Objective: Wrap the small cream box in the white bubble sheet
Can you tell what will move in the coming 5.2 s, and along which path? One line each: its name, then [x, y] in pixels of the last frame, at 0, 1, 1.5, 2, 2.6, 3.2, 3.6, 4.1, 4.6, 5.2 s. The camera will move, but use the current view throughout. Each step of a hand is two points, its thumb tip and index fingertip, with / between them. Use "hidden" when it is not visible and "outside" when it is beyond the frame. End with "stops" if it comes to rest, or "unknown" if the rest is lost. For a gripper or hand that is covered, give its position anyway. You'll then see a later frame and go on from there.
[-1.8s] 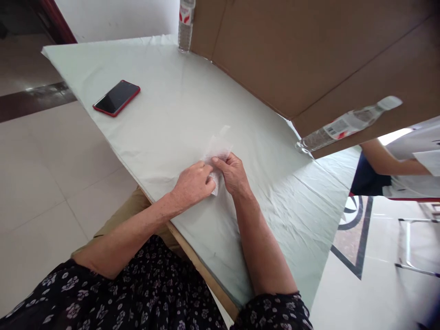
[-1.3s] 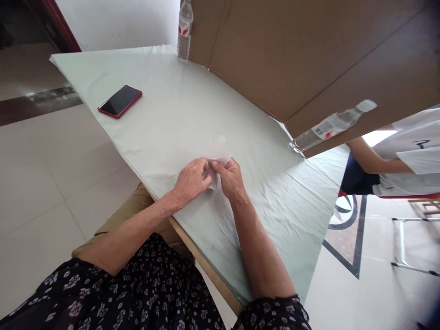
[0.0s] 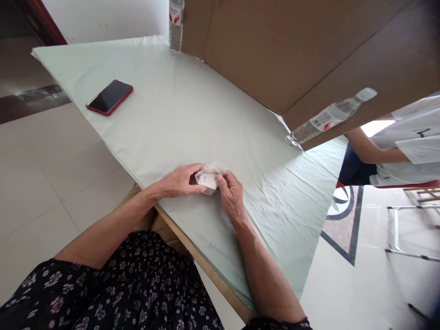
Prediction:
small cream box: [206, 182] [206, 178] [206, 177] [206, 181] [206, 179] [206, 177] [207, 179] [204, 174] [206, 173] [205, 170]
white bubble sheet: [208, 179] [207, 174] [209, 172] [208, 174] [207, 177] [207, 177] [207, 178] [205, 174] [206, 173] [205, 169]
left hand: [204, 187]/[209, 173] [207, 186]/[211, 159] [208, 180]/[207, 159] [206, 181]/[210, 161] [206, 175]/[210, 165] [207, 171]/[209, 167] [206, 172]/[208, 167] [196, 164]/[199, 151] [198, 181]/[204, 150] [197, 178]/[202, 150]
right hand: [216, 174]/[213, 174] [216, 174]/[215, 163] [210, 178]/[217, 161] [217, 171]/[220, 159] [215, 167]/[213, 162] [210, 189]/[208, 181] [203, 189]/[218, 161] [205, 184]/[216, 162] [206, 184]/[221, 160] [212, 178]/[219, 161]

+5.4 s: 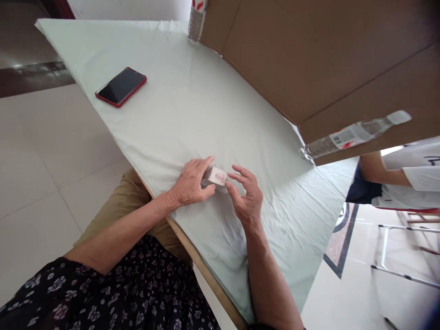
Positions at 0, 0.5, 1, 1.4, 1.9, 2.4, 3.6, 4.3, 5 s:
small cream box: [217, 177] [214, 178] [216, 182] [218, 181] [218, 178] [224, 176] [224, 176] [224, 176] [253, 189]
white bubble sheet: [217, 177] [215, 178] [223, 177] [231, 166] [228, 167] [233, 168] [235, 168] [230, 171] [224, 177]
left hand: [210, 185]/[216, 158] [215, 185]/[216, 160] [218, 188]/[218, 157] [222, 195]/[224, 166] [218, 190]/[222, 174] [209, 174]/[208, 176] [210, 171]/[214, 162] [207, 182]/[212, 178] [211, 199]/[211, 179]
right hand: [226, 182]/[226, 175] [226, 172]/[221, 174] [245, 150]/[240, 151] [259, 121]/[255, 124] [231, 154]/[232, 150] [248, 171]/[250, 160] [260, 171]/[266, 159] [223, 183]/[226, 166] [245, 195]/[253, 176]

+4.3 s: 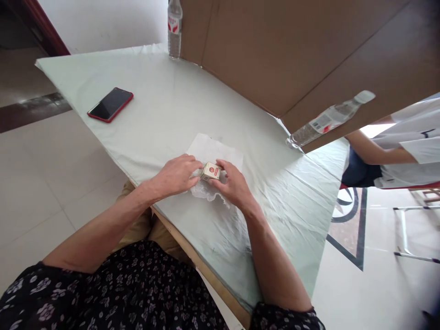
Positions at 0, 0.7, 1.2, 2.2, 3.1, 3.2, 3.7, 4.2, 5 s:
small cream box: [212, 171] [240, 180] [264, 187] [264, 187] [213, 177] stops
white bubble sheet: [214, 165] [212, 173] [213, 175] [212, 175] [212, 175] [212, 175] [212, 175] [212, 175] [214, 164]
left hand: [196, 179]/[201, 176] [203, 196]/[201, 177] [199, 193]/[198, 169] [201, 198]/[205, 172] [202, 199]/[206, 166] [201, 199]/[205, 166] [198, 195]/[204, 167] [191, 194]/[194, 197] [211, 173]/[207, 175]
right hand: [211, 178]/[214, 163] [233, 187]/[239, 169] [213, 203]/[219, 170] [242, 188]/[249, 165] [213, 185]/[213, 168] [212, 184]/[213, 170] [211, 184]/[211, 169] [222, 190]/[225, 166] [220, 177]/[221, 181]

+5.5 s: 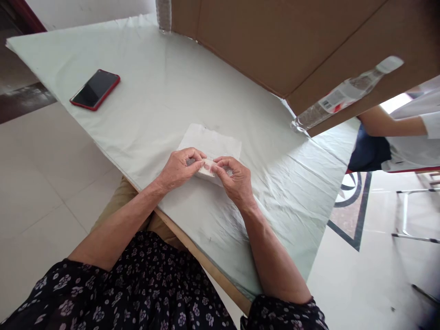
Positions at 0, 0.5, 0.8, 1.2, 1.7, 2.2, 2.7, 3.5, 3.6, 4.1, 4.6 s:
white bubble sheet: [210, 154] [212, 156] [210, 155] [210, 155] [209, 155] [209, 154] [215, 154] [218, 155] [219, 158] [221, 162] [220, 158]
left hand: [204, 162]/[201, 166] [204, 162]/[202, 165] [206, 162]/[205, 165] [189, 159]/[193, 148] [184, 159]/[177, 148] [188, 163]/[184, 152] [192, 161]/[187, 162] [202, 169]/[207, 170] [203, 168]/[207, 169] [203, 174]/[207, 171] [206, 173]/[208, 174]
right hand: [213, 165]/[215, 171] [220, 164]/[221, 164] [218, 167]/[213, 167] [208, 171]/[203, 170] [208, 173]/[200, 169] [208, 172]/[200, 169] [209, 172]/[202, 171] [214, 173]/[207, 174] [224, 170]/[219, 169] [226, 176]/[241, 163] [224, 169]/[240, 146]

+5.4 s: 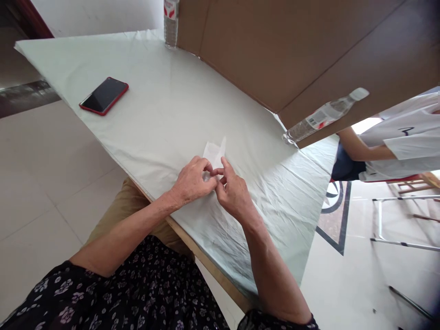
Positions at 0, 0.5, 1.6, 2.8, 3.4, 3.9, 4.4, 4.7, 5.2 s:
small cream box: [209, 176] [212, 177] [213, 177] [213, 177] [214, 183] [211, 186] [208, 183] [207, 180] [208, 180]
white bubble sheet: [214, 162] [216, 165] [215, 163] [219, 167] [216, 183] [211, 186] [209, 178] stops
left hand: [211, 178]/[210, 173] [210, 178]/[214, 171] [209, 177]/[211, 175] [208, 177]/[208, 174] [210, 180]/[210, 175] [204, 183]/[212, 175] [208, 170]/[200, 176] [210, 180]/[208, 156] [209, 181]/[207, 155]
right hand: [219, 182]/[217, 157] [228, 166]/[225, 150] [217, 153]/[224, 158] [219, 162]/[219, 163] [218, 185]/[213, 182] [216, 190]/[210, 181] [213, 180]/[215, 162] [216, 178]/[222, 162] [206, 182]/[207, 171]

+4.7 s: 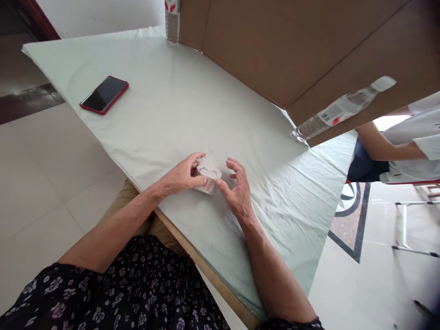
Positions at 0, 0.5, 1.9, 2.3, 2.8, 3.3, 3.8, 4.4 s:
small cream box: [206, 181] [207, 180] [208, 180] [208, 176] [207, 176] [211, 174] [211, 169] [211, 169]
left hand: [208, 180]/[207, 155] [207, 182]/[206, 154] [209, 175]/[210, 154] [210, 169]/[212, 159] [207, 164]/[211, 156] [205, 162]/[207, 151] [195, 157]/[198, 143] [188, 170]/[195, 153]
right hand: [214, 179]/[222, 161] [204, 183]/[207, 171] [213, 155]/[215, 148] [213, 163]/[213, 157] [216, 184]/[211, 175] [208, 182]/[220, 154] [232, 171]/[238, 152] [214, 181]/[228, 153]

